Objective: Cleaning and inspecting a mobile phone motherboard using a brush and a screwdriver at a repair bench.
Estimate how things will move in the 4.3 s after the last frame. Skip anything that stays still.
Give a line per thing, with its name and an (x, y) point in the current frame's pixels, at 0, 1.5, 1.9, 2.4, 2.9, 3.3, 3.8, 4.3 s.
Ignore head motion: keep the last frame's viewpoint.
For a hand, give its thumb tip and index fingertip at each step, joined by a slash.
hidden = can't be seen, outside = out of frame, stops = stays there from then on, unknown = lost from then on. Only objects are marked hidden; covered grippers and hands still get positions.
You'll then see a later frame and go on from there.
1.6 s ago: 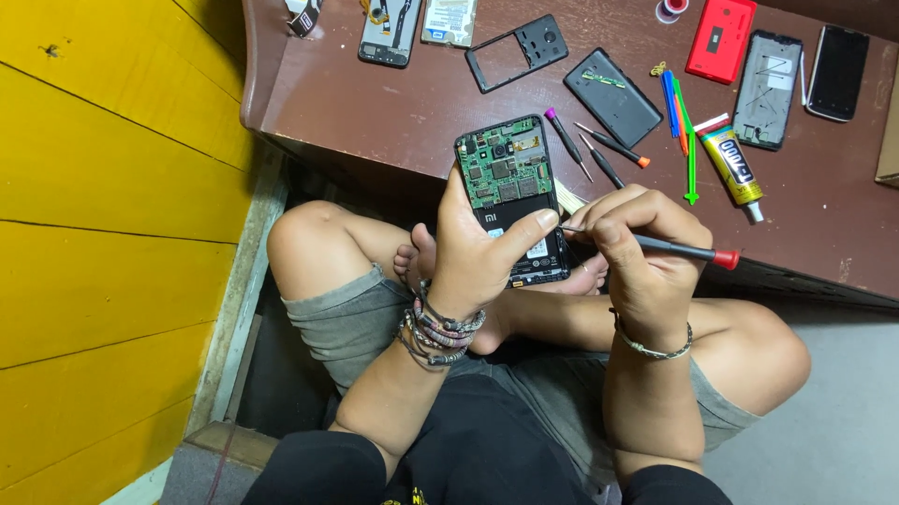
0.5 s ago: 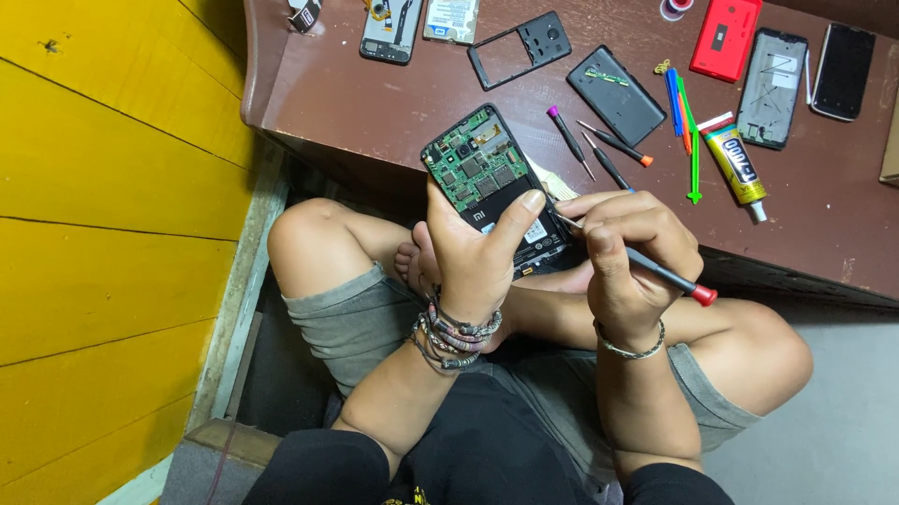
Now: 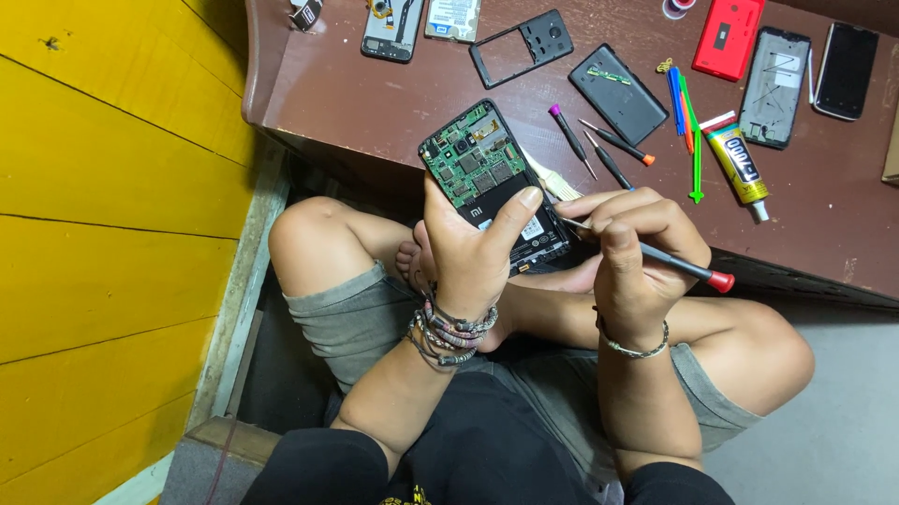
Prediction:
opened Mi phone with exposed green motherboard: (493, 188) (481, 185) (482, 189) (489, 188) (509, 199) (521, 203) (517, 204) (512, 201)
black screwdriver with red cap: (648, 251) (602, 268) (582, 282) (602, 283) (671, 260) (661, 257) (659, 260) (655, 269)
left hand: (537, 200)/(464, 142) (532, 196)/(454, 149) (536, 197)/(454, 148) (543, 202)/(466, 150) (551, 219)/(496, 158) (563, 226)/(519, 167) (561, 226)/(519, 168) (555, 227)/(498, 163)
right hand: (615, 224)/(603, 235) (560, 220)/(564, 213) (554, 223)/(561, 227) (557, 237)/(565, 236) (721, 242)/(623, 239) (677, 221)/(612, 239) (663, 221)/(609, 245) (673, 232)/(608, 252)

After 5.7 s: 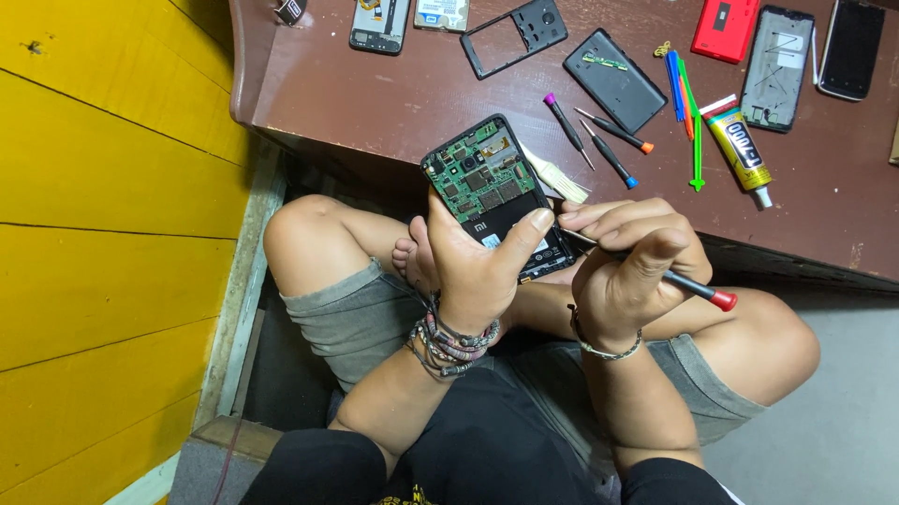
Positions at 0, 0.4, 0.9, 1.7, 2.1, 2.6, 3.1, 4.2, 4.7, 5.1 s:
black screwdriver with red cap: (648, 265) (645, 266) (645, 266) (643, 266) (634, 282) (636, 278) (653, 250) (651, 262) stops
left hand: (543, 225)/(469, 160) (546, 222)/(469, 158) (549, 221)/(471, 161) (547, 224)/(470, 160) (547, 223)/(471, 161) (549, 228)/(472, 162) (557, 223)/(493, 158) stops
right hand: (689, 237)/(612, 247) (679, 238)/(607, 248) (687, 241)/(610, 248) (684, 238)/(608, 245) (644, 256)/(591, 252) (608, 239)/(582, 252) (662, 197)/(606, 243) (661, 237)/(603, 253) (666, 239)/(606, 252) (667, 241)/(606, 253)

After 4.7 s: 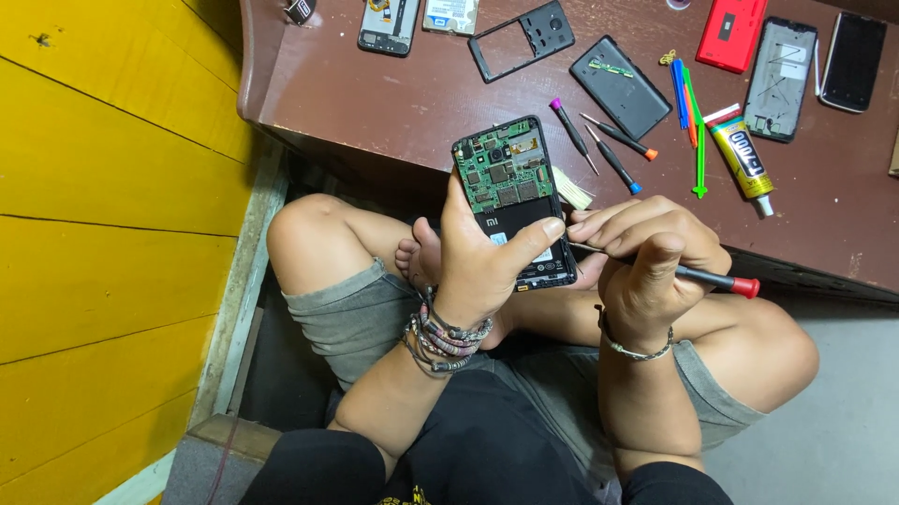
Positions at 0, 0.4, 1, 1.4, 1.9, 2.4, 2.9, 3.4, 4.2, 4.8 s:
opened Mi phone with exposed green motherboard: (513, 205) (515, 207) (512, 204) (501, 194) (491, 193) (495, 196) (500, 194) (498, 195) (506, 193) (494, 188)
black screwdriver with red cap: (663, 267) (663, 268) (661, 270) (647, 260) (603, 291) (602, 301) (619, 292) (610, 294) (609, 294) (593, 292)
left hand: (564, 232)/(508, 161) (562, 231)/(508, 162) (558, 227)/(503, 162) (546, 211)/(489, 152) (536, 207)/(472, 151) (544, 212)/(479, 157) (551, 216)/(465, 157) (552, 216)/(465, 157) (549, 210)/(492, 159) (537, 202)/(481, 152)
right hand: (679, 244)/(616, 256) (681, 246)/(616, 257) (700, 259)/(612, 252) (630, 225)/(604, 222) (572, 231)/(559, 227) (579, 236)/(566, 232) (581, 240)/(580, 233) (580, 240)/(583, 217) (582, 238)/(582, 208) (570, 238)/(560, 240)

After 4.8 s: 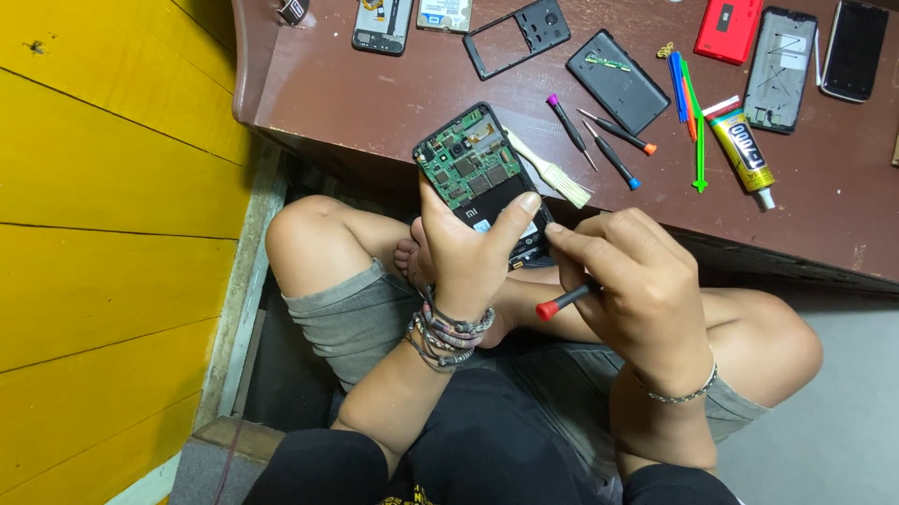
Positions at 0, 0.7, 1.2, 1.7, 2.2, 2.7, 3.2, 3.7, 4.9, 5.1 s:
opened Mi phone with exposed green motherboard: (485, 188) (497, 196) (503, 198) (502, 200) (503, 200) (498, 197) (498, 201) (488, 195) (493, 202) (495, 204)
black screwdriver with red cap: (584, 290) (703, 254) (660, 248) (653, 249) (658, 249) (653, 240) (656, 245) (647, 249) (638, 240) (640, 243)
left hand: (528, 201)/(471, 152) (530, 220)/(489, 155) (536, 223)/(496, 156) (546, 228)/(487, 149) (547, 230)/(481, 148) (538, 224)/(470, 145) (541, 228)/(467, 149) (533, 219)/(454, 145) (530, 225)/(470, 142) (536, 231)/(475, 145)
right hand: (561, 237)/(550, 239) (783, 273)/(643, 232) (614, 250)/(609, 233) (607, 238)/(601, 232) (608, 234)/(604, 236) (599, 230)/(598, 232) (605, 235)/(601, 237) (589, 235)/(590, 237) (586, 234)/(586, 234) (586, 233)/(586, 230)

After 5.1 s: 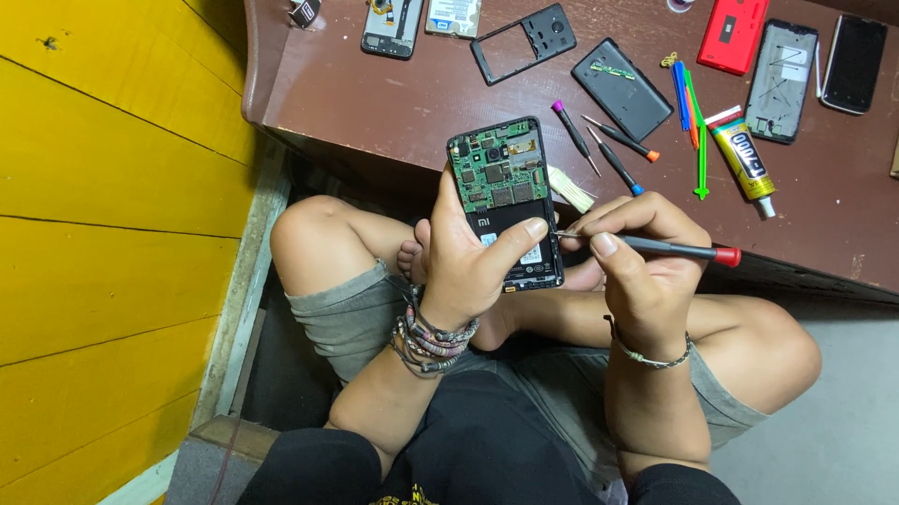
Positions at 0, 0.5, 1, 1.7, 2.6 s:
opened Mi phone with exposed green motherboard: (504, 205) (503, 208) (508, 215) (514, 222) (508, 226)
black screwdriver with red cap: (648, 245) (649, 250) (648, 246) (651, 238) (635, 223)
left hand: (544, 232)/(485, 146) (543, 238)/(488, 156) (545, 247)/(490, 160) (554, 252)/(508, 166) (530, 246)/(511, 178)
right hand: (594, 235)/(593, 232) (597, 238)/(593, 235) (598, 234)/(596, 234) (608, 229)/(605, 227) (603, 210)/(597, 209)

